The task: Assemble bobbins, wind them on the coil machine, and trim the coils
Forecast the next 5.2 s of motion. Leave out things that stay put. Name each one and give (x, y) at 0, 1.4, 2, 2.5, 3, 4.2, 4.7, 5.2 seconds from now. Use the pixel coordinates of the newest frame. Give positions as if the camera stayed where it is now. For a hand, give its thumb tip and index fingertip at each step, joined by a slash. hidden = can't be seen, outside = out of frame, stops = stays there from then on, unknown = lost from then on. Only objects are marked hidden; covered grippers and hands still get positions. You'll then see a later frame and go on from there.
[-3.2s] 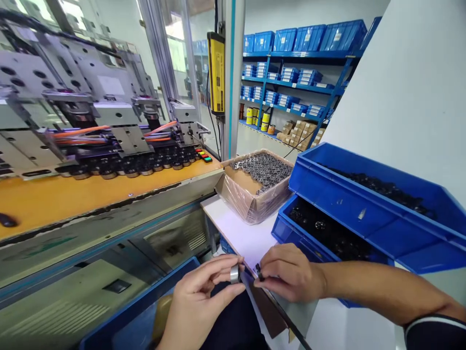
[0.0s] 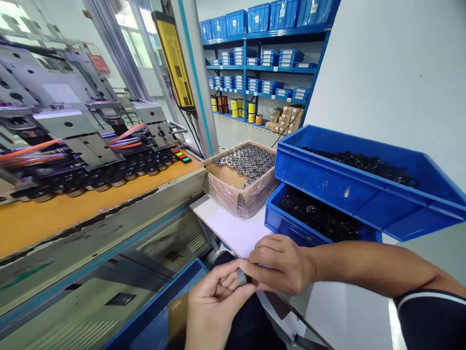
silver metal stator core: (241, 277) (212, 268) (190, 288) (196, 281) (192, 287) (235, 270) (233, 280) (244, 277)
black plastic bobbin cap: (248, 277) (205, 271) (183, 290) (190, 285) (186, 290) (230, 271) hidden hidden
black plastic bobbin cap: hidden hidden hidden hidden hidden (244, 268) (241, 279) (244, 271)
left hand: (251, 285)/(242, 263) (211, 276)/(218, 261) (206, 292)/(195, 276) (206, 292)/(200, 272) (202, 293)/(199, 274) (248, 279)/(239, 255) (245, 291)/(238, 264) (249, 282)/(246, 267)

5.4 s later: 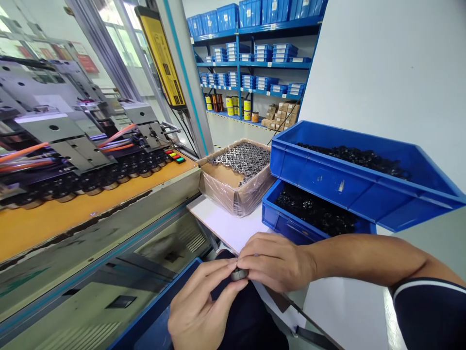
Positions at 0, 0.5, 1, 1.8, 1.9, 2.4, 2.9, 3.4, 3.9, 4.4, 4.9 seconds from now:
silver metal stator core: (240, 274) (235, 265) (236, 265) (132, 188) (121, 186) hidden hidden hidden hidden hidden hidden
black plastic bobbin cap: (239, 269) (234, 258) (235, 259) (132, 184) (121, 182) hidden hidden hidden hidden hidden hidden
silver metal stator core: hidden hidden hidden hidden hidden hidden hidden hidden (195, 253) (237, 265) (233, 267)
black plastic bobbin cap: hidden hidden hidden hidden hidden hidden hidden hidden (263, 202) (242, 264) (240, 266)
left hand: (239, 276)/(238, 268) (226, 266)/(231, 244) (238, 267)/(240, 256) (149, 190)/(144, 188) (136, 180)/(128, 181) (146, 170)/(140, 161) (223, 164)/(219, 159) (235, 170)/(233, 166) (204, 263)/(203, 241) (244, 273)/(241, 254) (245, 272)/(236, 252)
right hand: (246, 275)/(240, 269) (244, 269)/(239, 260) (244, 264)/(234, 259) (237, 268)/(227, 240) (236, 273)/(225, 243) (280, 207)/(275, 201) (292, 217)/(287, 220) (286, 218)/(288, 223) (263, 213)/(266, 213) (243, 275)/(245, 270) (245, 274)/(240, 262)

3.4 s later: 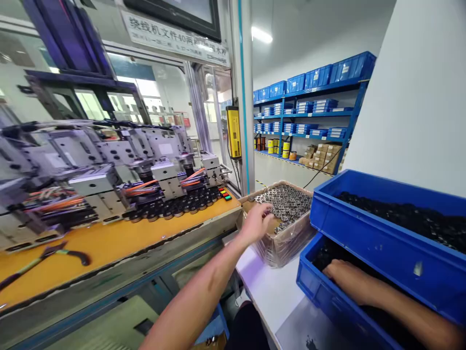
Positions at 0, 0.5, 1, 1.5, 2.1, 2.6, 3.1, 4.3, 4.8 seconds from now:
silver metal stator core: hidden (231, 309) (271, 347) (266, 348) (265, 347) outside outside outside outside
black plastic bobbin cap: hidden (302, 261) (278, 349) outside outside outside outside outside outside
left hand: (274, 215)/(272, 210) (237, 327)/(238, 295) outside/(277, 333) outside/(271, 325) outside/(267, 323) outside/(269, 328) outside/(270, 332) outside outside
right hand: (331, 288)/(334, 297) (302, 275)/(305, 276) outside outside/(277, 346) outside/(274, 345) outside/(274, 346) outside outside unknown

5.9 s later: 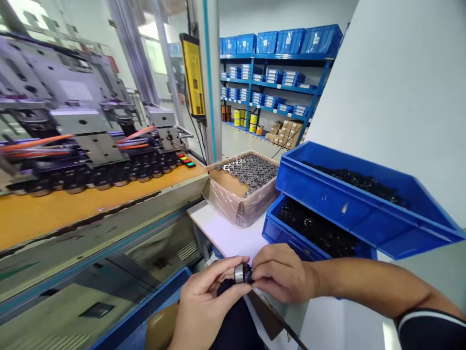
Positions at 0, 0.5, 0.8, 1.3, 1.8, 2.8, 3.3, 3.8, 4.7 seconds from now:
silver metal stator core: (239, 273) (247, 278) (252, 283) (252, 281) (255, 278) (18, 211) hidden hidden hidden
black plastic bobbin cap: (248, 274) (255, 277) (258, 283) (251, 274) (255, 272) (18, 205) hidden hidden hidden
left hand: (248, 282)/(245, 260) (256, 287)/(248, 262) (257, 292)/(249, 266) (256, 282)/(251, 269) (250, 282)/(255, 268) (54, 203)/(32, 210) (83, 186)/(79, 183) (251, 194)/(249, 191) (199, 283)/(196, 265)
right hand: (254, 285)/(251, 282) (259, 286)/(258, 272) (261, 297)/(257, 275) (264, 286)/(257, 276) (261, 284)/(254, 271) (261, 274)/(247, 268) (289, 220)/(285, 218) (298, 237)/(294, 241) (258, 230)/(254, 227)

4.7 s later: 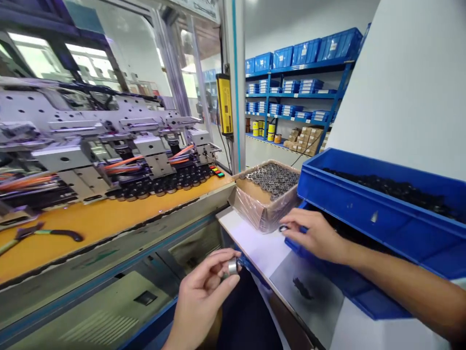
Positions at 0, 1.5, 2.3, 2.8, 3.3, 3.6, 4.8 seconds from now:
silver metal stator core: (233, 265) (269, 277) (271, 277) (270, 279) (269, 279) (269, 281) hidden
black plastic bobbin cap: (284, 228) (275, 278) (276, 280) (276, 282) (276, 282) (276, 282) hidden
left hand: (237, 274)/(234, 259) (283, 284)/(269, 265) (285, 286)/(271, 266) (284, 287)/(270, 268) (283, 287)/(269, 267) (282, 293)/(271, 269) unknown
right hand: (284, 234)/(281, 232) (279, 282)/(276, 270) (281, 287)/(274, 274) (279, 288)/(275, 274) (281, 286)/(274, 275) (281, 295)/(275, 276) (334, 182)/(328, 175)

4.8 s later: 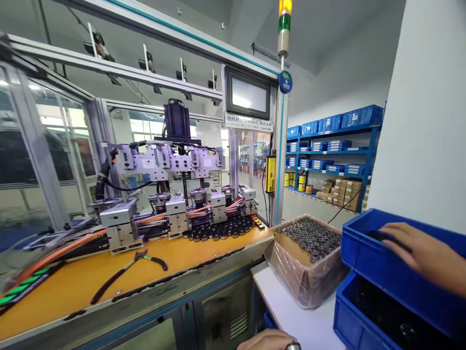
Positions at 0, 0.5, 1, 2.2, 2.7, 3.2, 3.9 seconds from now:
silver metal stator core: hidden hidden (278, 338) (314, 349) outside outside hidden
black plastic bobbin cap: hidden hidden (368, 261) (324, 349) outside outside hidden

